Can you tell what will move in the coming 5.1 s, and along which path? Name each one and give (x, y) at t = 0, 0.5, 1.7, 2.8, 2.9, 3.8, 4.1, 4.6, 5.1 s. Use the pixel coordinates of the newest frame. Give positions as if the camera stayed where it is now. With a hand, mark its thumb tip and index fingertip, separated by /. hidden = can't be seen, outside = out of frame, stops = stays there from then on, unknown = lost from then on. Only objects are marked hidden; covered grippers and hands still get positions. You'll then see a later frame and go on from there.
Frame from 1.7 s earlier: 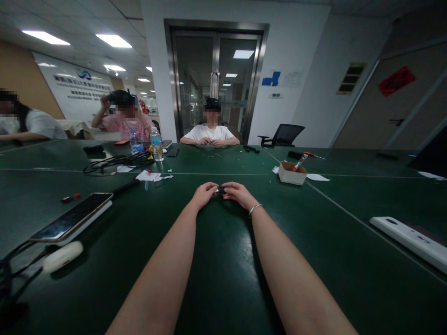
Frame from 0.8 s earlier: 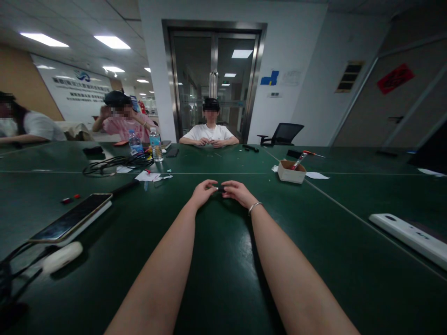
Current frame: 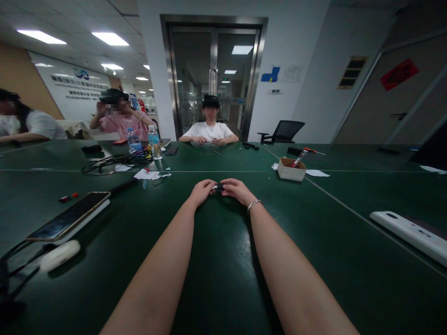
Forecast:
left hand: (215, 185)/(217, 184) (215, 186)/(217, 183) (215, 186)/(216, 183) (214, 184)/(214, 184) (211, 182)/(212, 182) (213, 180)/(213, 185) (213, 179)/(212, 187) (210, 177)/(210, 189) (215, 183)/(215, 183)

